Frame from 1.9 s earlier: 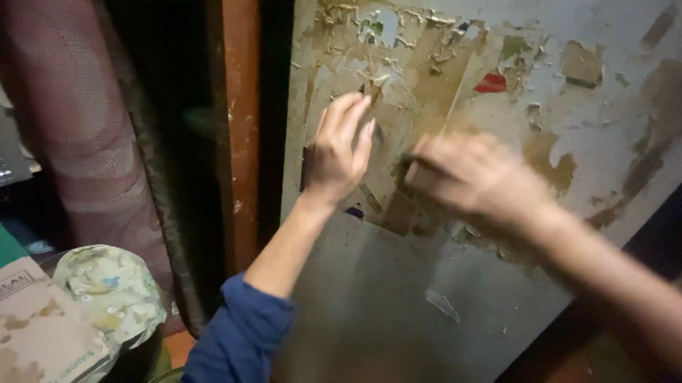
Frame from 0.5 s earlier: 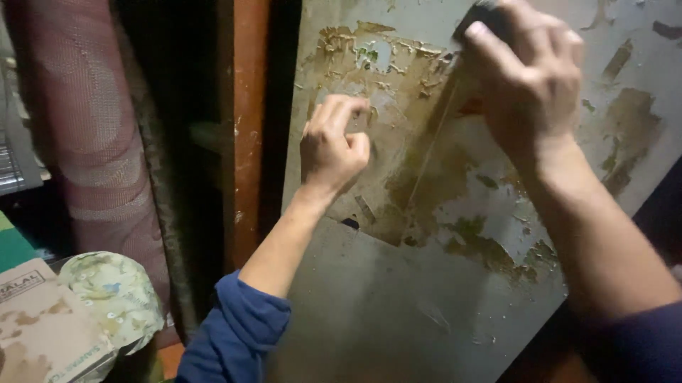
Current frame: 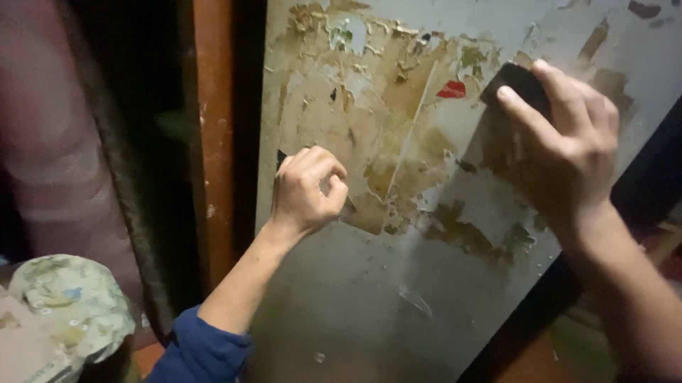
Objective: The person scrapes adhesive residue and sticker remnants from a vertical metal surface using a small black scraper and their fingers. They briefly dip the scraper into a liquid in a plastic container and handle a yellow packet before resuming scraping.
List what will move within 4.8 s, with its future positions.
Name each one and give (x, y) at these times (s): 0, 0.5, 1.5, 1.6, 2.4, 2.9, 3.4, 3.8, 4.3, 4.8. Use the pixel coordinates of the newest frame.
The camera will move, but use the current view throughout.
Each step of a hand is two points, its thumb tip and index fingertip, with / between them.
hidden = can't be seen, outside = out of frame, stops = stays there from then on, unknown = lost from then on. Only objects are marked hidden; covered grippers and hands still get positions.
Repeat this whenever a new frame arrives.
small black scraper: (516, 89) (536, 194) (493, 253) (491, 254) (491, 258) (490, 257) (516, 244) (503, 244) (619, 129) outside
clear sticker scrap: (416, 301) (416, 301) (417, 300) (420, 303) (412, 297) (417, 295) (366, 284) (401, 311) (466, 321) (466, 321)
left hand: (334, 178)/(342, 175) (386, 234)/(396, 214) (421, 302)/(408, 300) (422, 306)/(409, 295) (420, 311)/(400, 310) (416, 295)/(406, 311) (367, 310)/(368, 293) (406, 313)/(399, 313) (429, 287)/(431, 272) (444, 252)/(452, 229)
right hand: (506, 106)/(490, 106) (513, 213)/(521, 204) (503, 276)/(485, 262) (505, 277)/(485, 263) (507, 281)/(484, 266) (502, 281)/(483, 265) (509, 263)/(504, 251) (510, 258)/(499, 252) (577, 153)/(585, 153) outside

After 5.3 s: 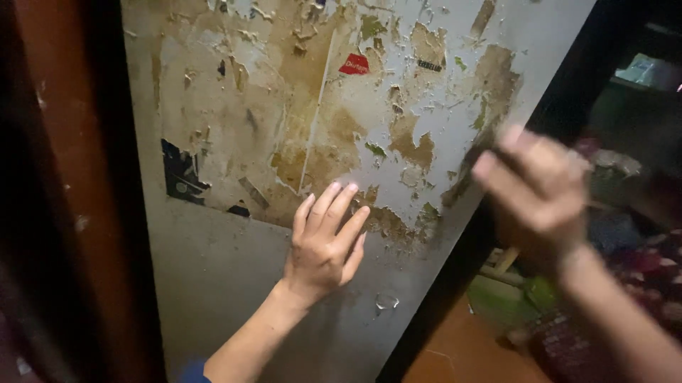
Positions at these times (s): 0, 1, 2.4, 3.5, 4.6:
small black scraper: (492, 155) (475, 140) (409, 141) (338, 215) (411, 48)
left hand: (361, 231)/(365, 209) (352, 233)/(359, 212) (351, 225)/(352, 214) (317, 210)/(314, 204) (284, 239)/(283, 227)
right hand: (489, 162)/(477, 164) (466, 149)/(469, 148) (405, 124)/(408, 123) (374, 205)/(362, 208) (397, 91)/(406, 58)

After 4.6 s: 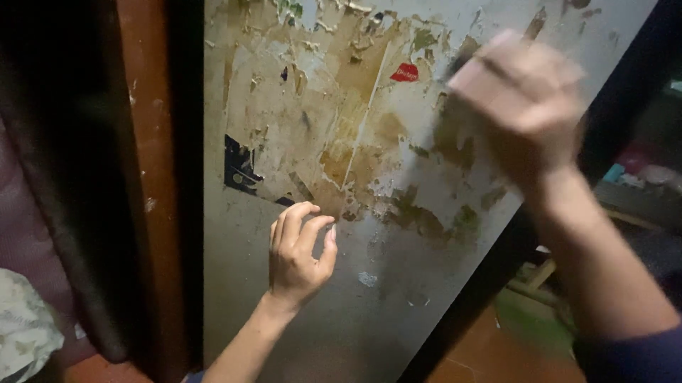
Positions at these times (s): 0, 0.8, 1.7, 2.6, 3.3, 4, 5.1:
small black scraper: (465, 64) (416, 264) (464, 204) (407, 225) (515, 126) (527, 137) (477, 202)
left hand: (329, 235)/(330, 223) (332, 238)/(336, 224) (385, 251)/(396, 227) (394, 269)/(381, 235) (511, 151)/(514, 89) (501, 146)/(538, 111) (467, 221)/(482, 191)
right hand: (448, 103)/(459, 73) (439, 269)/(419, 261) (467, 215)/(464, 206) (405, 257)/(413, 231) (542, 233)/(533, 220) (520, 238)/(511, 224) (463, 289)/(456, 280)

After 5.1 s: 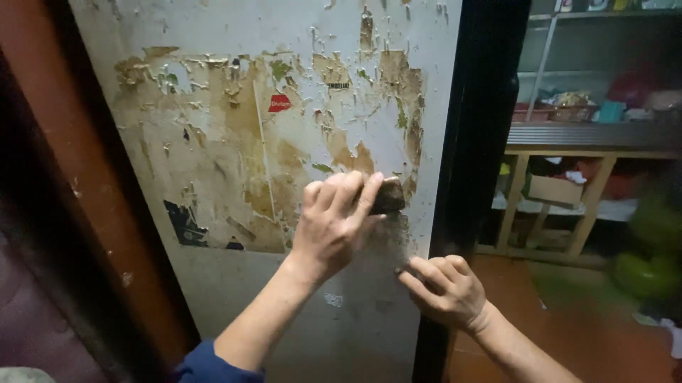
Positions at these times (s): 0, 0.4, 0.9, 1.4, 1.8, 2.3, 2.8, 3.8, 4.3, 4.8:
small black scraper: (386, 196) (340, 192) (384, 289) (349, 226) (355, 205) (370, 147) (417, 70) (266, 11) (216, 44) (193, 61)
left hand: (387, 216)/(383, 184) (344, 210)/(325, 173) (372, 278)/(377, 262) (347, 235)/(341, 216) (335, 218)/(342, 191) (369, 167)/(356, 137) (394, 66)/(380, 28) (301, 17)/(260, 9) (252, 44)/(225, 46) (226, 61)/(199, 61)
right hand: (411, 283)/(404, 276) (416, 280)/(401, 273) (413, 277)/(400, 272) (412, 279)/(400, 271) (411, 279)/(402, 272) (413, 272)/(405, 270) (405, 249)/(402, 253) (400, 258)/(390, 250) (391, 251)/(385, 244) (381, 240)/(360, 231)

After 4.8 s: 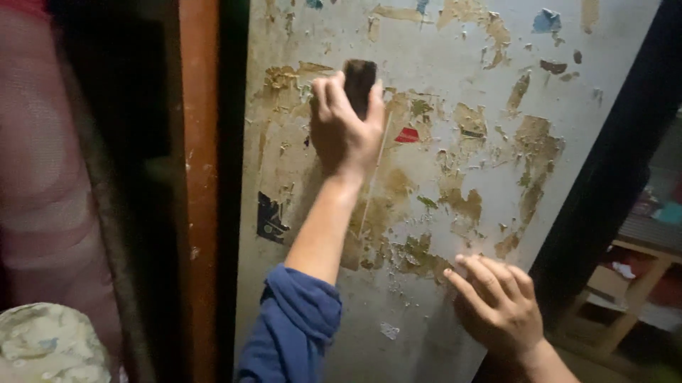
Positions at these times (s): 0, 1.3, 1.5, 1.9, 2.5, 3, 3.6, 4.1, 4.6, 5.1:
small black scraper: (359, 85) (344, 112) (337, 105) (328, 124) (255, 72) (253, 80) (246, 139) (257, 126) (250, 132) (243, 140)
left hand: (388, 92)/(362, 86) (353, 126)/(337, 116) (345, 116)/(327, 103) (337, 136)/(318, 117) (273, 71)/(256, 75) (272, 83)/(257, 89) (260, 144)/(241, 128) (266, 129)/(246, 105) (255, 147)/(244, 115) (244, 157)/(241, 127)
right hand: (467, 284)/(448, 269) (461, 221)/(461, 194) (462, 219)/(458, 193) (464, 226)/(460, 197) (458, 226)/(459, 192) (458, 225)/(457, 193) (451, 232)/(458, 194) (457, 232)/(462, 194) (459, 227)/(464, 194) (447, 224)/(441, 219)

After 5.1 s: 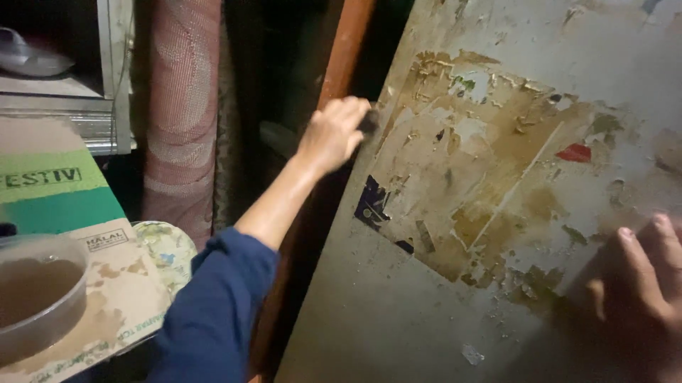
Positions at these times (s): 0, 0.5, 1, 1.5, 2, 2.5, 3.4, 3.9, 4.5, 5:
small black scraper: (368, 120) (374, 89) (348, 167) (396, 180) (430, 13) (400, 42) (392, 66) (435, 29) (393, 34) (390, 79)
left hand: (363, 138)/(370, 108) (375, 108)/(370, 76) (366, 170)/(347, 163) (388, 162)/(387, 171) (401, 276)/(388, 237) (397, 280)/(383, 233) (399, 282)/(382, 231) (398, 281)/(381, 234) (390, 281)/(381, 236) (391, 279)/(377, 234)
right hand: (618, 268)/(611, 259) (608, 270)/(629, 233) (578, 253)/(572, 222) (400, 208)/(389, 175) (429, 34)/(432, 6) (429, 60)/(402, 28) (398, 74)/(393, 48) (455, 36)/(441, 24) (409, 52)/(393, 14) (427, 87)/(401, 54)

